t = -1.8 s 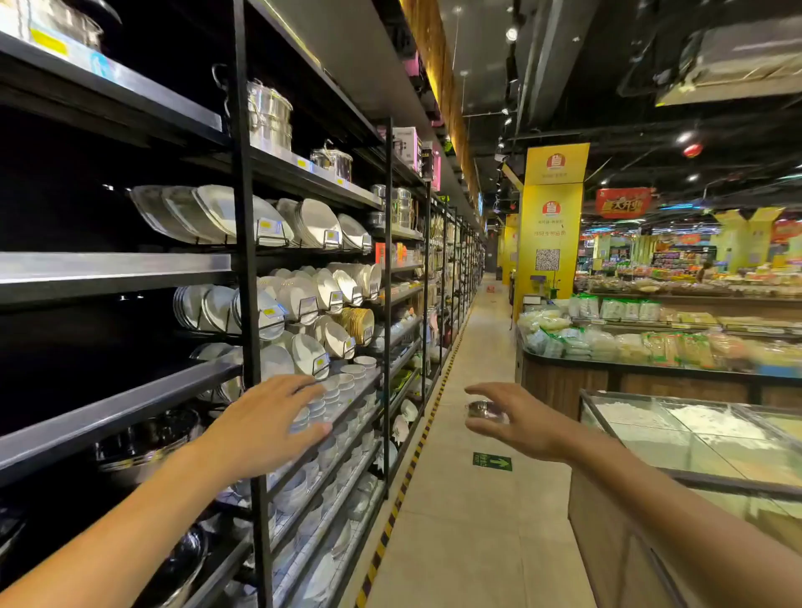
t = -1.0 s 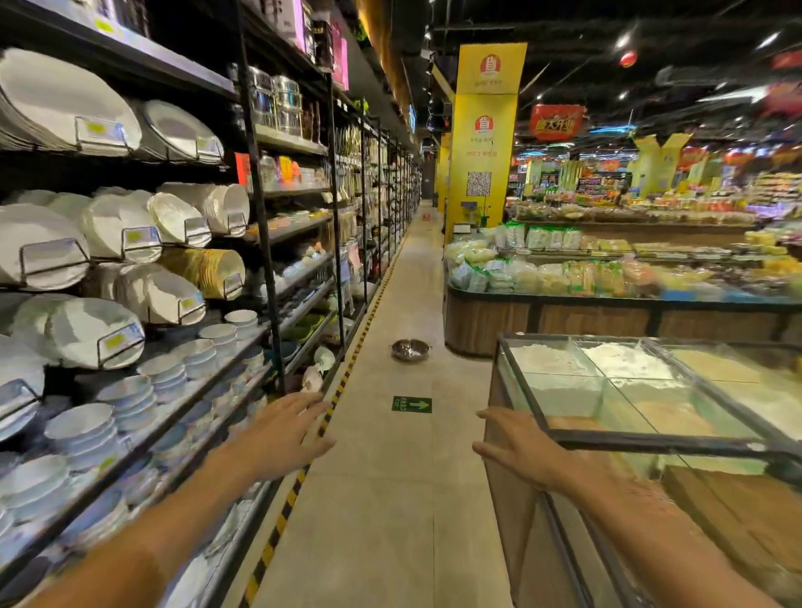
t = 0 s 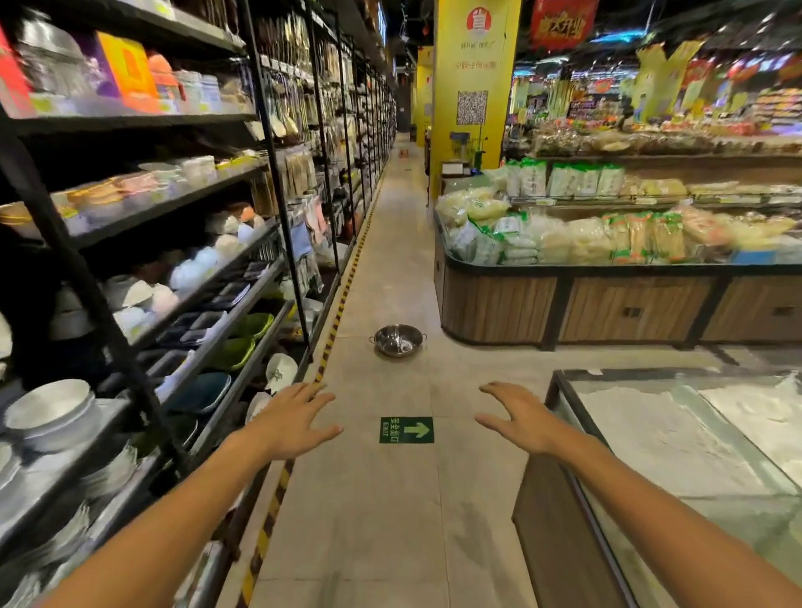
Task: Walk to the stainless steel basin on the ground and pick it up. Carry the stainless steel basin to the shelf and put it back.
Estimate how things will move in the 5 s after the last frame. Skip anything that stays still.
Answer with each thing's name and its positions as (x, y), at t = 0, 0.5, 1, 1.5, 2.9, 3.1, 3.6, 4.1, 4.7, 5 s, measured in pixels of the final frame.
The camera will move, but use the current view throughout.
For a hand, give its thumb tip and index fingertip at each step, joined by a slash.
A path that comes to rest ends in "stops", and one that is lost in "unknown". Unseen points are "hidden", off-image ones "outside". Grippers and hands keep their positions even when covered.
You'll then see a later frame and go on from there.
stainless steel divided basin with two handles: (399, 341) (399, 341) (399, 341) (399, 341) (398, 339) (398, 338) (388, 287) (382, 224) (371, 217) (356, 232)
left hand: (344, 424)/(334, 391) (353, 304)/(346, 296) (360, 271)/(357, 267) (374, 257)/(368, 259) (381, 345)/(370, 340) (382, 343)/(373, 339) (371, 290)/(362, 287) (361, 229)/(350, 222) (358, 224)/(347, 211) (357, 239)/(338, 239)
right hand: (476, 416)/(483, 389) (423, 300)/(429, 296) (415, 274)/(422, 273) (419, 258)/(424, 260) (417, 340)/(426, 336) (417, 339)/(424, 335) (409, 286)/(415, 282) (406, 223)/(411, 217) (384, 216)/(381, 210) (358, 222)/(348, 219)

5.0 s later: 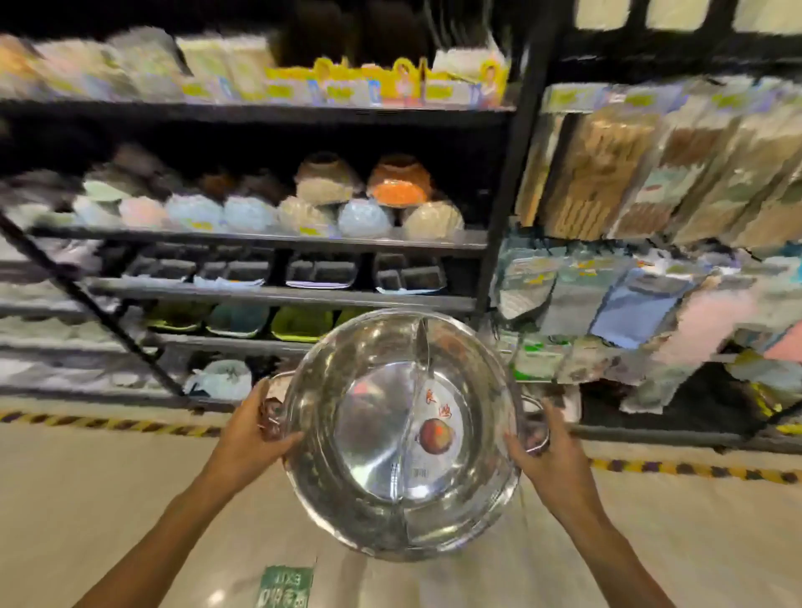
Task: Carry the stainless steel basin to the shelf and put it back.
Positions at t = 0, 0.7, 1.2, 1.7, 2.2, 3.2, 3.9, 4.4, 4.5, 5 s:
stainless steel divided basin with two handles: (402, 434) outside outside outside outside outside outside outside outside outside
left hand: (306, 438)/(278, 381) outside outside outside outside outside outside outside outside outside
right hand: (503, 436)/(535, 399) outside/(29, 377) outside outside outside outside outside outside outside outside

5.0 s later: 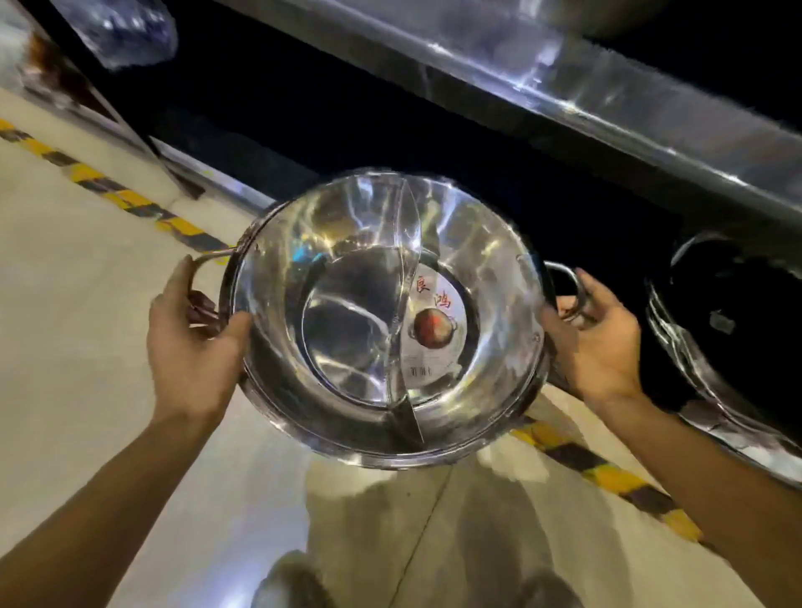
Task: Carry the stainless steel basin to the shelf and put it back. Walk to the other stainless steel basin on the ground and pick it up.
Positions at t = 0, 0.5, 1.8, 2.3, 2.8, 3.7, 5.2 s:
stainless steel divided basin with two handles: (388, 318) (408, 229) (490, 219) (498, 211) (498, 211) (498, 211) hidden
left hand: (242, 308)/(194, 257) (283, 214)/(240, 162) (395, 228)/(359, 180) (405, 264)/(393, 214) (451, 312)/(450, 245) (270, 534)/(259, 439) unknown
right hand: (537, 303)/(573, 275) (536, 225)/(574, 203) (570, 264)/(627, 228) (548, 283)/(579, 255) (519, 329)/(538, 276) (396, 484)/(392, 406) unknown

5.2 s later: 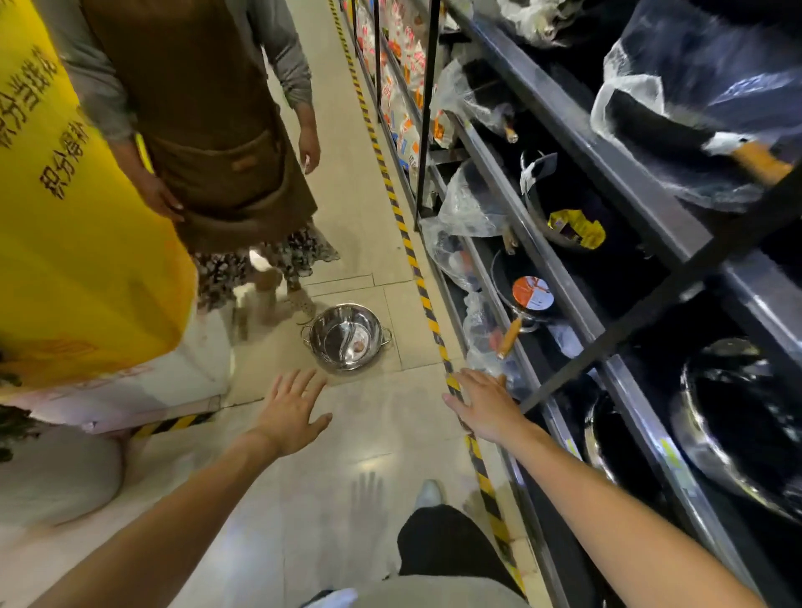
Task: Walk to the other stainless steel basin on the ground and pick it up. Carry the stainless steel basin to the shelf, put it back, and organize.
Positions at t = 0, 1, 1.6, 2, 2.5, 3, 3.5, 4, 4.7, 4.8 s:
stainless steel divided basin with two handles: (346, 337) (346, 337) (346, 337) (345, 334) (331, 277) (293, 191) (306, 223) (334, 339) outside outside
left hand: (331, 409)/(323, 373) (338, 274)/(327, 264) (319, 328)/(307, 316) (317, 345)/(303, 325) (296, 286)/(280, 264) (240, 197)/(223, 165) (248, 219)/(243, 171) (295, 292)/(333, 243) (322, 527)/(391, 463) (322, 556)/(391, 488)
right hand: (445, 395)/(454, 373) (397, 258)/(402, 257) (373, 325)/(383, 317) (377, 344)/(390, 329) (367, 280)/(384, 268) (342, 197)/(375, 179) (358, 257)/(405, 231) (335, 425)/(404, 443) outside outside

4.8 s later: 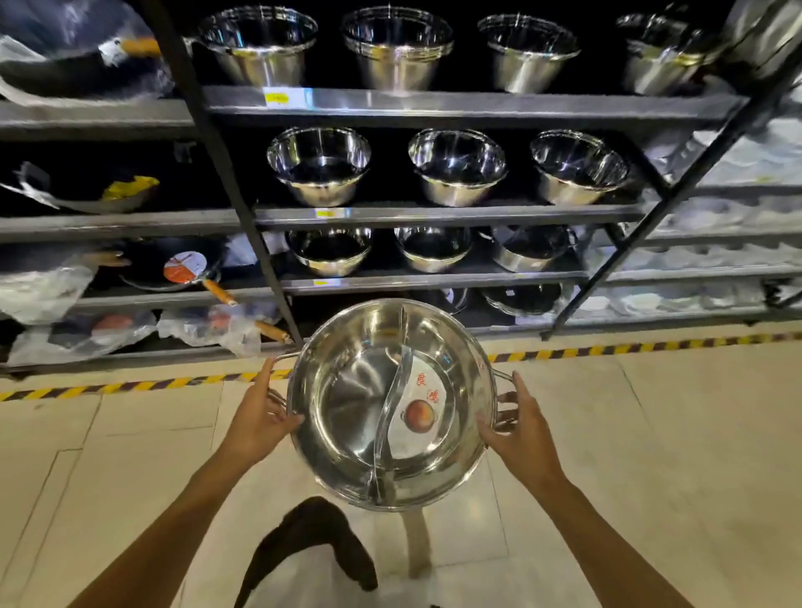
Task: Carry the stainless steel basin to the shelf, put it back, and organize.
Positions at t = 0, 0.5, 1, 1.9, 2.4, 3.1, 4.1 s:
stainless steel divided basin with two handles: (391, 404) (384, 356) (372, 353) (357, 327) (358, 318) (355, 310) (358, 309)
left hand: (306, 421)/(273, 357) (321, 395)/(287, 353) (337, 394)/(303, 379) (329, 345)/(311, 335) (332, 336)/(308, 329) (339, 328)/(321, 315) (357, 343)/(349, 328)
right hand: (472, 426)/(514, 373) (445, 350)/(459, 307) (414, 340)/(409, 310) (384, 305)/(385, 289) (379, 315)/(382, 291) (374, 312)/(376, 292) (380, 329)/(375, 313)

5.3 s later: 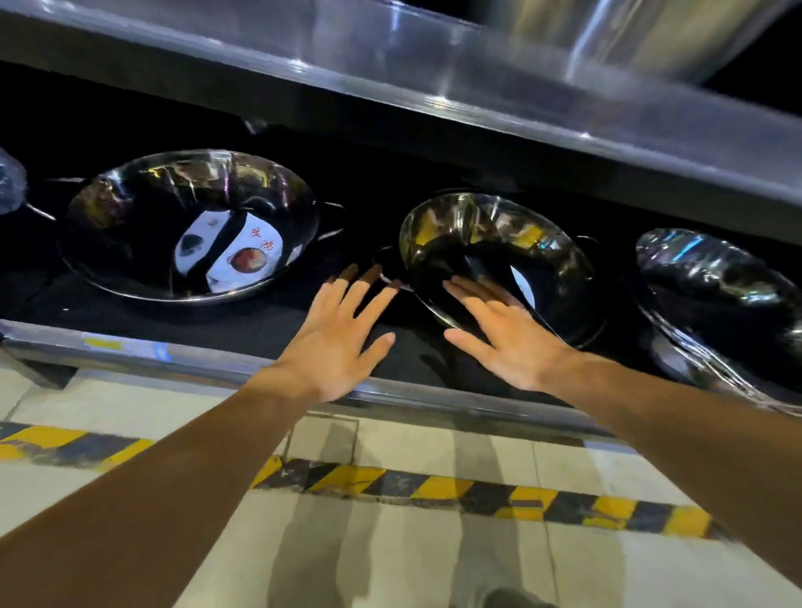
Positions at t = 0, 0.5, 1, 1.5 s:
left hand: (399, 336)/(397, 286) (412, 318)/(407, 275) (258, 311)/(239, 272) (240, 331)/(220, 274)
right hand: (459, 332)/(459, 283) (506, 371)/(513, 324) (452, 358)/(463, 309) (423, 354)/(442, 301)

